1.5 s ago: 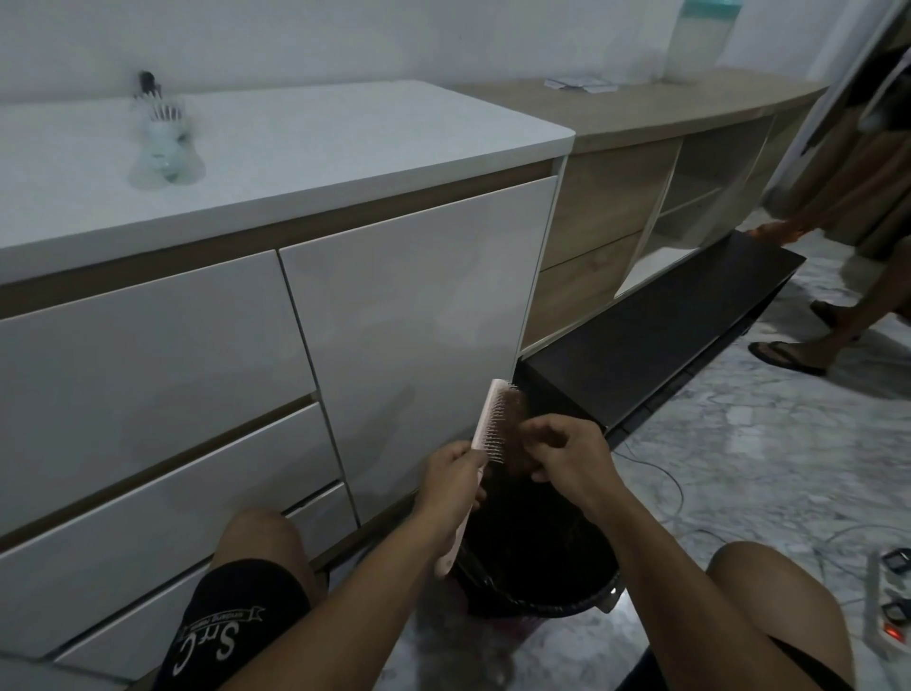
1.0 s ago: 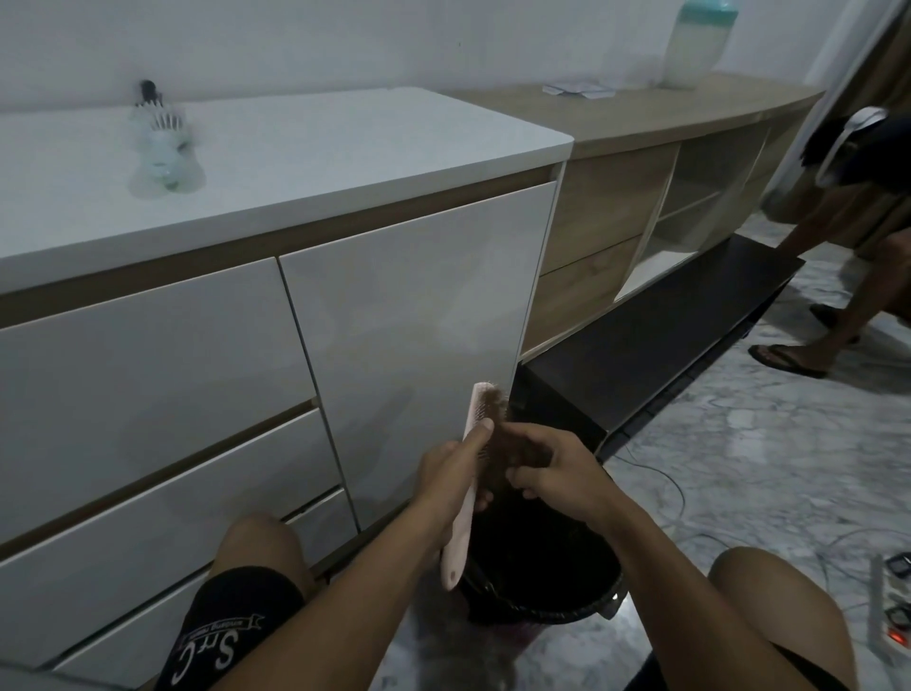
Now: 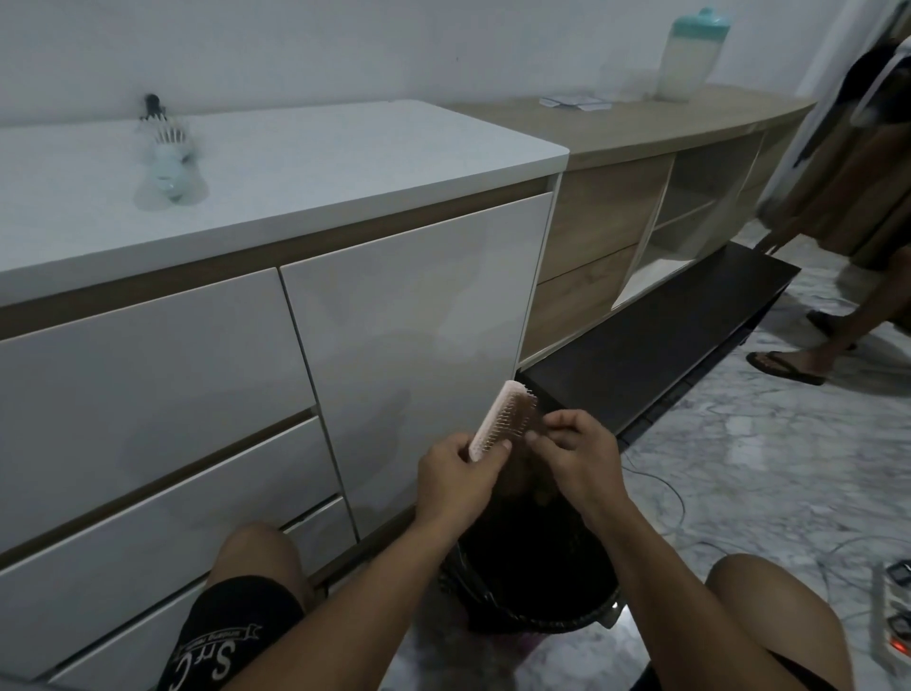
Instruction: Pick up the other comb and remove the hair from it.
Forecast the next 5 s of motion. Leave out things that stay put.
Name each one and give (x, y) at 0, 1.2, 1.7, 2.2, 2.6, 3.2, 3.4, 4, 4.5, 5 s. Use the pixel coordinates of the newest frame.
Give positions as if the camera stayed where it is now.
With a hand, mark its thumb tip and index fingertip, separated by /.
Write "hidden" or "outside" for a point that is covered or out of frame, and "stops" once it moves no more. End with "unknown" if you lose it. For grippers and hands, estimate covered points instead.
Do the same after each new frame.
pale pink hairbrush: (474, 457) (463, 448) (455, 448) (455, 445) (480, 455) (485, 458) (486, 463) (522, 483) (522, 485) (504, 481)
clump of brown hair: (527, 445) (518, 460) (515, 464) (513, 455) (522, 470) (528, 478) (544, 473) (582, 476) (578, 483) (588, 486)
left hand: (504, 441)/(492, 461) (490, 428)/(484, 449) (477, 422)/(474, 449) (481, 420)/(474, 442) (485, 443)/(498, 454) (494, 439)/(501, 457) (490, 447)/(500, 463) (520, 473)/(537, 480) (527, 475)/(538, 469) (506, 474)/(513, 468)
right hand: (527, 433)/(539, 424) (530, 435)/(522, 427) (526, 446)/(516, 451) (517, 467)/(514, 468) (509, 455)/(509, 427) (509, 448)/(520, 422) (538, 438)/(531, 428) (575, 433)/(577, 429) (568, 431)/(573, 425) (602, 440)/(599, 441)

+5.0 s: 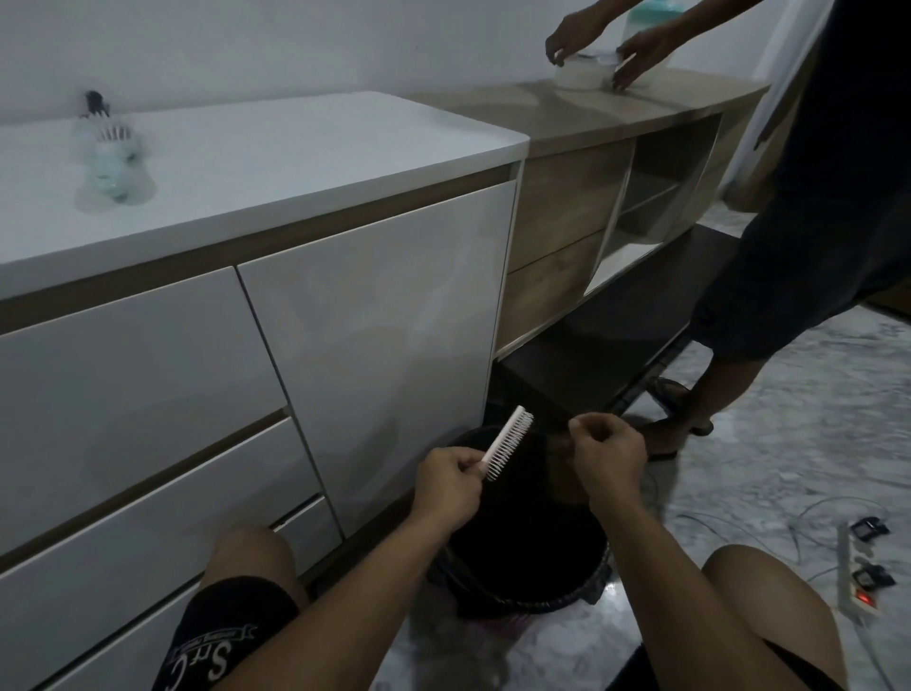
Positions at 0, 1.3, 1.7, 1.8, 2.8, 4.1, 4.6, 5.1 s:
pale pink hairbrush: (483, 469) (501, 478) (515, 473) (518, 470) (519, 464) (525, 475) (530, 478) (529, 483)
left hand: (483, 461)/(491, 456) (502, 492)/(512, 472) (525, 490)/(535, 461) (530, 487)/(536, 461) (521, 482)/(528, 468) (517, 498)/(525, 471) (516, 497)/(527, 470) (512, 498)/(533, 473)
right hand: (575, 422)/(573, 423) (528, 445)/(540, 441) (528, 444)/(541, 433) (532, 441)/(549, 429) (536, 437)/(537, 429) (592, 411)/(591, 428) (575, 412)/(581, 427) (547, 423)/(546, 445)

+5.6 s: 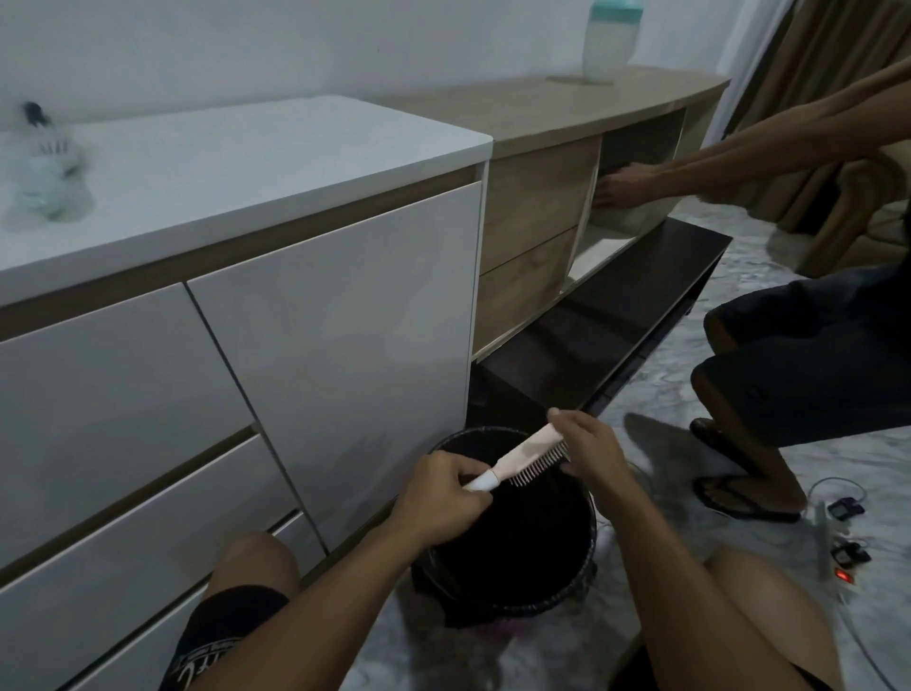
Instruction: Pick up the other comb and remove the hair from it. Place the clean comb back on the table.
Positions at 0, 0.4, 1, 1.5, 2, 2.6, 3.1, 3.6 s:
pale pink hairbrush: (495, 476) (500, 475) (495, 472) (472, 433) (410, 318) (191, 84) (160, 125) (163, 148)
left hand: (485, 495)/(502, 475) (489, 498)/(501, 493) (493, 481)/(500, 492) (470, 453)/(472, 451) (411, 355)/(406, 332) (190, 156)/(164, 120) (153, 152)/(152, 167) (159, 140)/(164, 182)
right hand: (545, 412)/(539, 419) (529, 424)/(538, 414) (547, 417)/(547, 413) (529, 415)/(558, 397) (426, 291)/(460, 260) outside (108, 60)/(178, 70) (171, 98)/(187, 145)

